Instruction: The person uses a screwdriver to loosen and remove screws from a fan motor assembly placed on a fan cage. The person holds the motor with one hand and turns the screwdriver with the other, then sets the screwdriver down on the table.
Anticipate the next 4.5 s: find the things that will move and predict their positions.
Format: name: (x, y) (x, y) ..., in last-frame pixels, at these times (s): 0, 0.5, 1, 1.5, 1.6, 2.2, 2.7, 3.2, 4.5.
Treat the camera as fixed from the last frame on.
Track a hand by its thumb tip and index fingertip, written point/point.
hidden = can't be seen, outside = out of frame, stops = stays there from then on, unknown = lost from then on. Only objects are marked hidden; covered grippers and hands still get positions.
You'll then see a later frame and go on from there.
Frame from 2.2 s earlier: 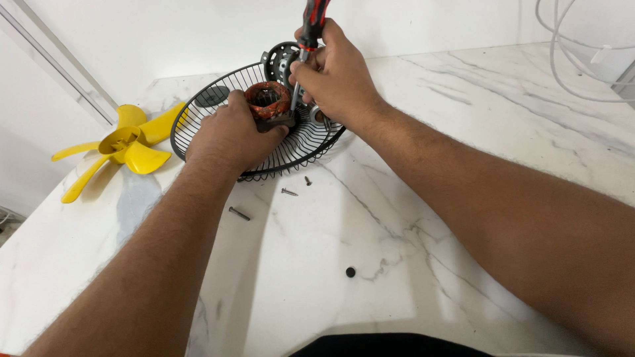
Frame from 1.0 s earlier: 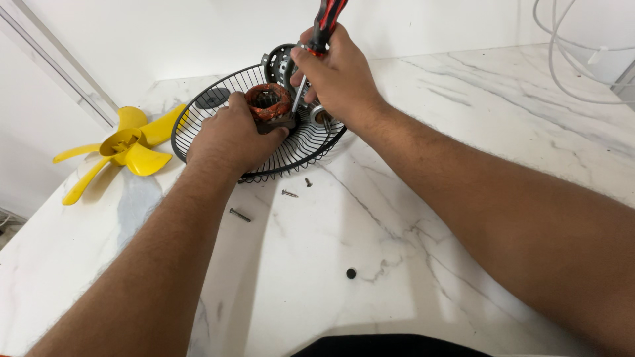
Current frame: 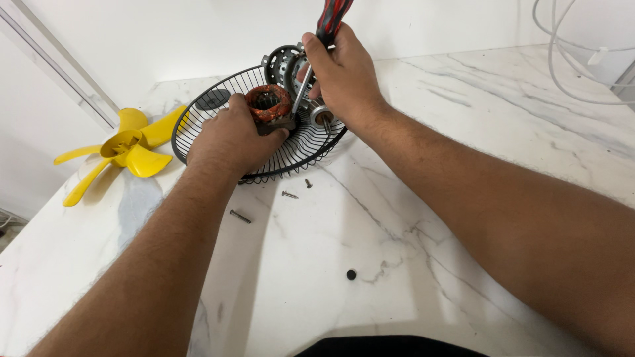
right hand: (310, 38)/(313, 46) (306, 45)/(314, 43) (305, 47)/(315, 39) (310, 62)/(312, 39) (303, 59)/(310, 37) (304, 75)/(313, 38) (309, 74)/(313, 51) (301, 78)/(309, 51) (301, 86)/(318, 43)

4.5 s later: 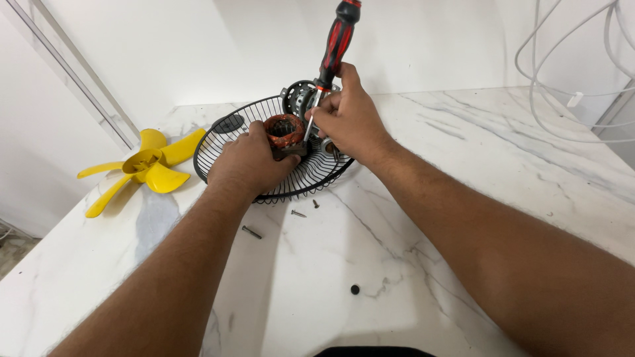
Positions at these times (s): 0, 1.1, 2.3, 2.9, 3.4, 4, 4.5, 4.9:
right hand: (312, 111)/(328, 74) (309, 107)/(320, 76) stops

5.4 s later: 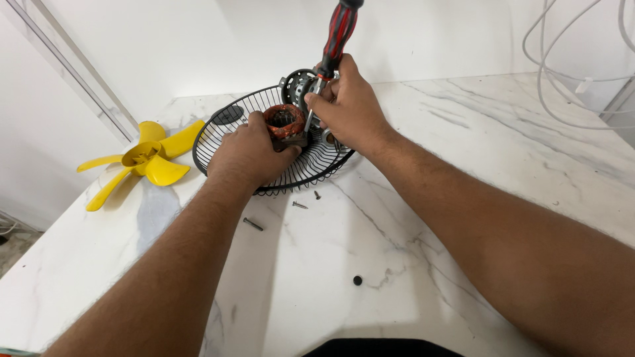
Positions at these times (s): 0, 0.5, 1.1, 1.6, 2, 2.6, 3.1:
red and black screwdriver: (328, 64) (325, 63) (336, 66) (341, 65) (357, 86) (415, 141) (447, 146)
left hand: (299, 154)/(258, 129) (299, 153)/(257, 127) (298, 153)/(257, 127) (303, 152)/(263, 128) (307, 172)/(270, 148) (346, 231)/(310, 203) (356, 215)/(324, 167)
right hand: (310, 96)/(324, 73) (311, 96)/(323, 69) (321, 94)/(325, 67) (321, 86)/(331, 65) (336, 111)/(348, 87) (387, 165)/(402, 148) (419, 166)/(430, 150)

